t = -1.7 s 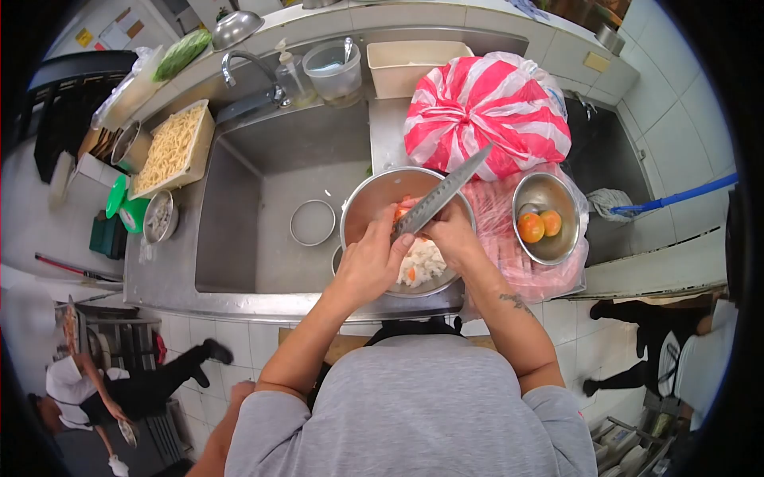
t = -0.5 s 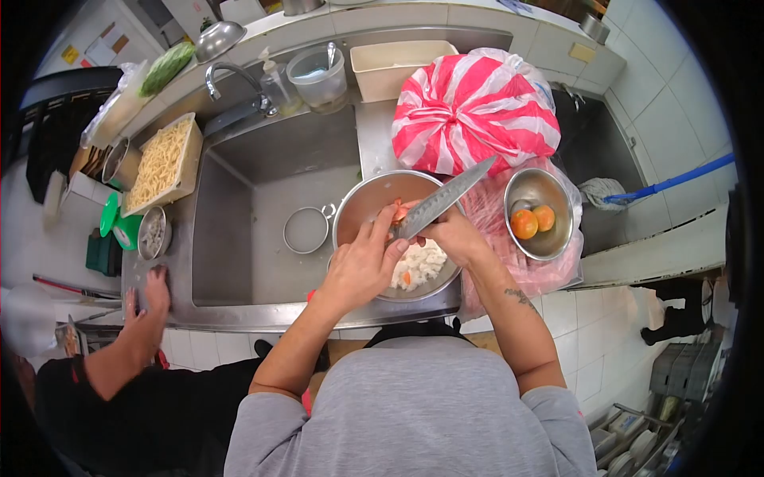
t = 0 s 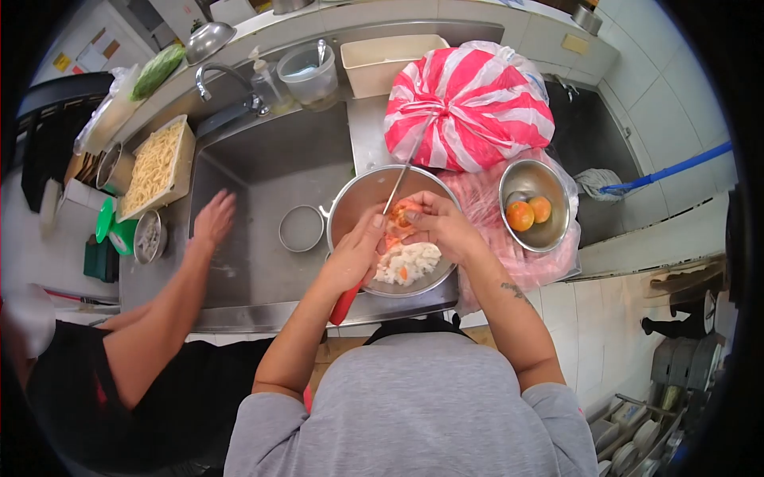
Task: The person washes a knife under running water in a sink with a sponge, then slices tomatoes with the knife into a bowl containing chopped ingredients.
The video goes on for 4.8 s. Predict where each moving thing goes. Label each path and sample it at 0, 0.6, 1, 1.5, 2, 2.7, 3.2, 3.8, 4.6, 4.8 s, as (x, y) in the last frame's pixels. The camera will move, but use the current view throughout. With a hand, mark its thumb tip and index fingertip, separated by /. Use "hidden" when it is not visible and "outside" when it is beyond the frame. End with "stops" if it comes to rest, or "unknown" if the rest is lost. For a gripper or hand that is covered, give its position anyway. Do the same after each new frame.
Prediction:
red-handled kitchen knife: (386, 212) (426, 209) (433, 217) (395, 207) (411, 219) (386, 210) (389, 199) (382, 201) (397, 197) (391, 205)
left hand: (386, 221)/(384, 213) (410, 230)/(405, 213) (416, 238)/(405, 217) (391, 209)/(382, 221) (399, 240)/(389, 214) (376, 220)/(374, 212) (383, 213)/(373, 214) (377, 199)/(373, 215) (395, 209)/(381, 206) (387, 213)/(379, 202)
right hand: (406, 214)/(398, 207) (417, 230)/(408, 228) (413, 230)/(403, 228) (393, 249)/(392, 243) (407, 229)/(398, 229) (400, 213)/(389, 210) (384, 223)/(375, 215) (389, 245)/(384, 230) (391, 236)/(383, 234) (404, 217)/(395, 218)

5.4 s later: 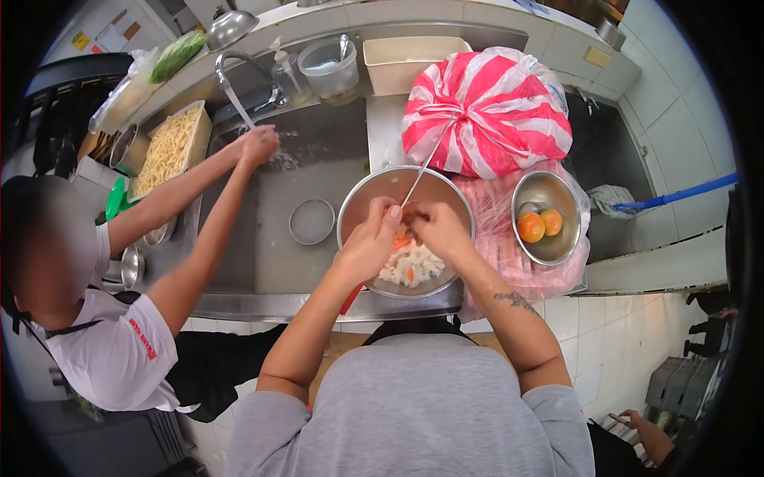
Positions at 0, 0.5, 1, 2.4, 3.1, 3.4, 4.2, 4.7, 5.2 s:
red-handled kitchen knife: (403, 205) (409, 208) (410, 217) (411, 206) (395, 201) (397, 203) (456, 202) (426, 192) (414, 196)
partly sliced tomato piece: (406, 224) (396, 210) (403, 207) (399, 206) hidden hidden hidden hidden hidden
orange-red tomato: (550, 222) (550, 222) (550, 222) (550, 222) (550, 222) (550, 222) (466, 197) (427, 188) (417, 195)
left hand: (395, 209)/(390, 206) (404, 220)/(388, 209) (397, 231)/(387, 203) (397, 216)/(391, 203) (395, 202)/(392, 201) (396, 208)/(399, 205) (444, 213)/(453, 201) (414, 208)/(404, 186) (403, 198)/(408, 196)
right hand: (411, 219)/(403, 218) (405, 215)/(392, 215) (410, 213)/(405, 213) (407, 215)/(401, 216) (463, 195)/(454, 190) (541, 194)/(533, 185) (479, 195)/(466, 171) (428, 199)/(430, 187) (418, 204)/(424, 194)

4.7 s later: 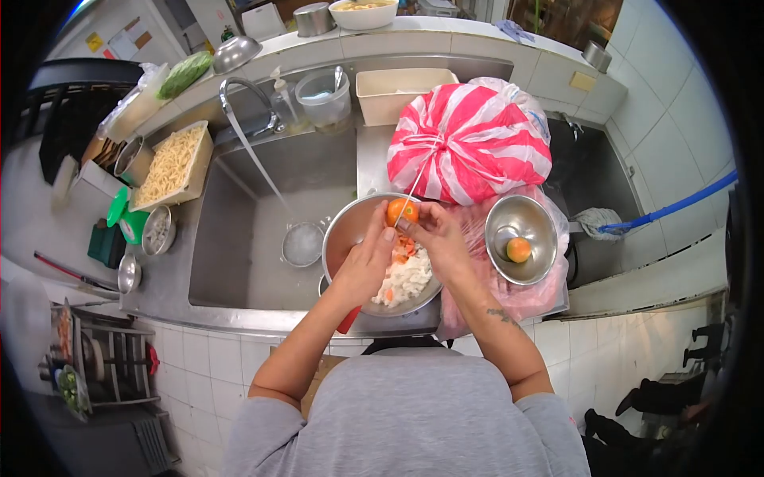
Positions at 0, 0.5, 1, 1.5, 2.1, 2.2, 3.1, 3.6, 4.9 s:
red-handled kitchen knife: (400, 216) (391, 220) (381, 227) (378, 231) (382, 229) (383, 233) (397, 237) (384, 228) (355, 217)
orange-red tomato: (402, 212) (393, 220) (408, 229) (414, 223) (409, 223) (409, 222) (395, 225) (374, 235) (369, 235)
left hand: (388, 230)/(382, 211) (379, 221)/(386, 221) (376, 224)/(380, 223) (367, 227)/(380, 231) (381, 238)/(379, 237) (383, 243)/(377, 240) (384, 257)/(377, 220) (377, 247)/(364, 212) (368, 238)/(359, 229)
right hand: (402, 223)/(406, 211) (394, 227)/(401, 218) (422, 224)/(407, 217) (419, 223)/(412, 212) (408, 232)/(408, 220) (410, 226)/(406, 218) (400, 233)/(392, 224) (378, 248)/(371, 235) (368, 248)/(369, 230)

